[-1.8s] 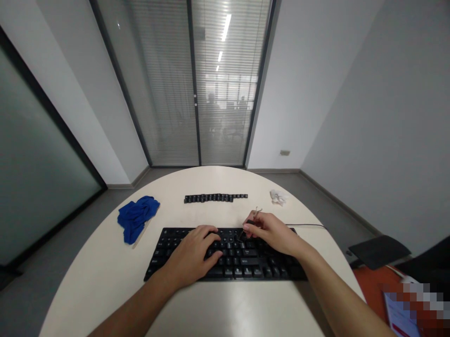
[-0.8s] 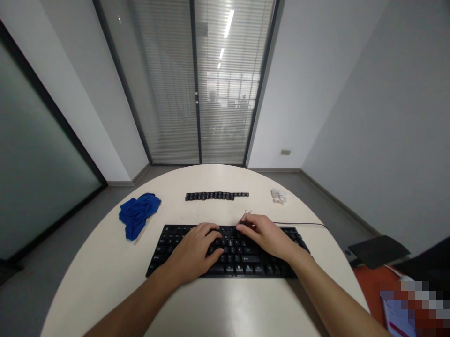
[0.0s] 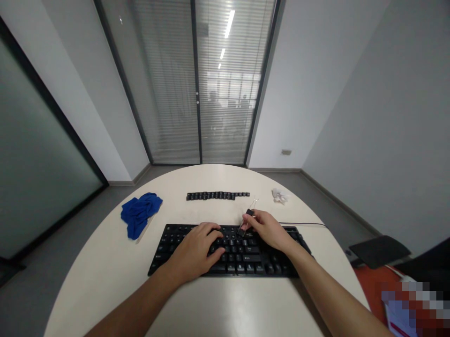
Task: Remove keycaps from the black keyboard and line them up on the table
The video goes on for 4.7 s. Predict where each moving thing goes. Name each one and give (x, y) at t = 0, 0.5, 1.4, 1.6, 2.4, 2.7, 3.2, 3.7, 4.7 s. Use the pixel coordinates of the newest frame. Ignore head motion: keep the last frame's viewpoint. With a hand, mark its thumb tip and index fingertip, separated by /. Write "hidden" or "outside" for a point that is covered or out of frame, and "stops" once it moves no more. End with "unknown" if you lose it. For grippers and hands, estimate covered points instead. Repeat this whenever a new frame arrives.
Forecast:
wire keycap puller with black handle: (250, 213) (235, 223) (236, 223) (236, 222) (236, 229) (239, 237) (239, 239) (254, 215) (243, 197)
small black keycap: (240, 233) (228, 239) (227, 241) (227, 239) (220, 232) (220, 232) (223, 234) (242, 213) (238, 198)
left hand: (220, 249)/(224, 240) (222, 245)/(224, 240) (221, 245)/(229, 240) (223, 245)/(229, 240) (217, 236)/(221, 231) (217, 237)/(220, 232) (217, 237)/(220, 233) (218, 246)/(225, 232) (218, 245)/(224, 231)
right hand: (243, 214)/(243, 224) (229, 224)/(228, 234) (228, 225)/(228, 239) (229, 224)/(225, 233) (232, 227)/(223, 227) (228, 233)/(222, 227) (225, 240)/(222, 232) (245, 215)/(243, 211) (242, 200)/(240, 197)

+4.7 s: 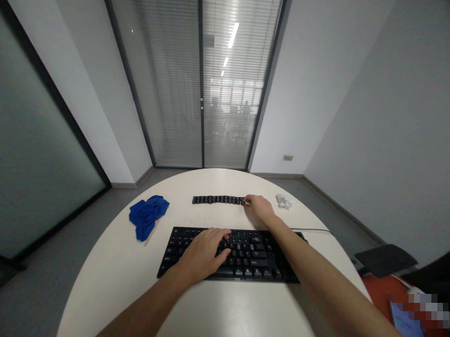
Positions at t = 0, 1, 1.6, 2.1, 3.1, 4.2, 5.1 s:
wire keycap puller with black handle: (248, 202) (251, 202) (269, 220) (273, 224) (275, 230) (277, 231) (274, 229)
left hand: (225, 249)/(232, 236) (226, 249)/(231, 237) (227, 249)/(231, 237) (227, 249)/(231, 239) (227, 249)/(231, 245) stops
right hand: (247, 205)/(244, 201) (245, 202)/(247, 200) (265, 205)/(263, 224) (262, 210)/(264, 229) (272, 216)/(267, 230) (274, 228)/(274, 233) (269, 235)/(267, 231)

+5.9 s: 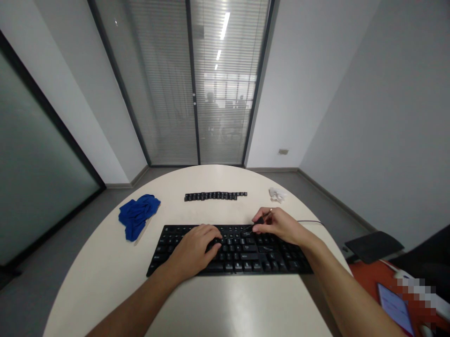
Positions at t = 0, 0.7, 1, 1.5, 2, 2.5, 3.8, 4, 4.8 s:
wire keycap puller with black handle: (259, 222) (257, 222) (257, 222) (256, 222) (251, 224) (254, 219) (236, 226) stops
wide black keycap: (247, 235) (247, 235) (247, 235) (247, 235) (247, 235) (246, 234) (224, 238) stops
right hand: (252, 229)/(254, 224) (248, 230)/(251, 229) (248, 230)/(261, 237) (247, 231)/(258, 237) (243, 230)/(246, 229) (246, 223)/(248, 228) (226, 227)/(221, 229) (226, 227)/(221, 228) (224, 228)/(218, 225)

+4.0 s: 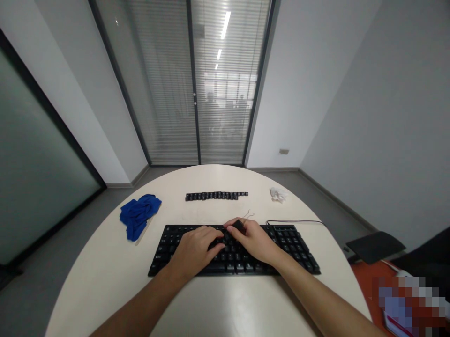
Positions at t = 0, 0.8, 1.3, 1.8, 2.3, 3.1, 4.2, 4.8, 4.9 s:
wire keycap puller with black handle: (238, 226) (237, 226) (240, 223) (240, 230) (240, 241) (249, 200) stops
wide black keycap: (226, 239) (223, 237) (219, 233) (218, 231) (223, 233) (244, 202) (243, 200) stops
left hand: (222, 244)/(223, 238) (221, 241)/(225, 234) (215, 236)/(222, 230) (215, 235)/(222, 229) (217, 236)/(223, 231) (219, 243)/(225, 236) stops
right hand: (228, 227)/(223, 228) (226, 227)/(220, 225) (232, 220)/(226, 223) (231, 225)/(225, 227) (226, 238)/(222, 231) (249, 203)/(248, 200) (247, 200)/(246, 198) stops

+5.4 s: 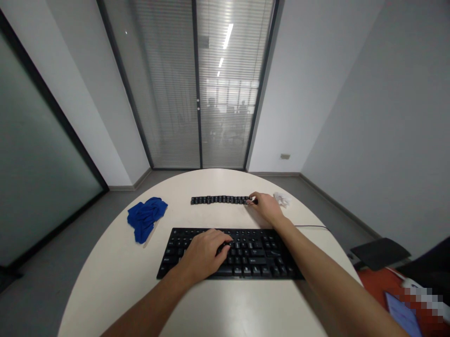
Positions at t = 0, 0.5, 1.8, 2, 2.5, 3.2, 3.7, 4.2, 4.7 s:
wire keycap puller with black handle: (254, 199) (272, 211) (265, 224) (267, 224) (271, 224) (268, 219) (248, 229) stops
small black keycap: hidden hidden hidden (263, 237) (262, 237) (258, 230) (235, 241) stops
left hand: (226, 246)/(232, 243) (231, 276)/(241, 246) (228, 273)/(237, 243) (228, 273)/(237, 243) (228, 273)/(237, 244) (229, 260)/(235, 241) (232, 244)/(232, 239) (229, 240)/(232, 241) (230, 243)/(238, 236)
right hand: (249, 201)/(251, 199) (272, 197)/(261, 210) (254, 219)/(259, 233) (256, 224)/(262, 235) (261, 227)/(260, 233) (256, 219)/(254, 226) (236, 232)/(231, 232) (238, 225)/(230, 233) (238, 227)/(230, 231)

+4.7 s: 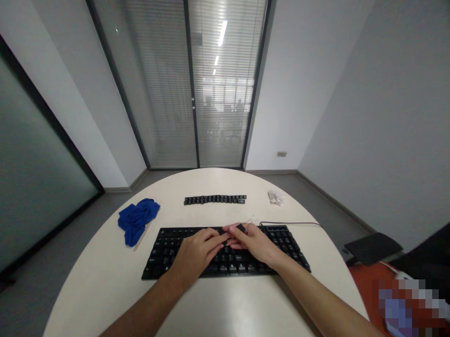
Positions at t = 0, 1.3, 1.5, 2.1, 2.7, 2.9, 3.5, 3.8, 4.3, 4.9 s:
wire keycap puller with black handle: (240, 227) (240, 225) (238, 225) (241, 224) (241, 238) (241, 239) (259, 200) (256, 199) stops
small black keycap: (226, 242) (225, 238) (224, 236) (229, 234) (222, 235) (224, 238) (253, 204) (250, 202) stops
left hand: (221, 243)/(229, 236) (219, 242)/(223, 241) (255, 322)/(265, 295) (263, 309)/(267, 306) (223, 239)/(221, 235) (225, 241)/(221, 236) (227, 257)/(227, 236) stops
right hand: (229, 228)/(222, 231) (230, 222)/(225, 228) (233, 218)/(228, 225) (238, 214)/(230, 224) (229, 238)/(222, 232) (227, 243)/(221, 235) (256, 207)/(254, 204) (253, 205)/(251, 201) (252, 204)/(251, 203) (251, 202)/(250, 200)

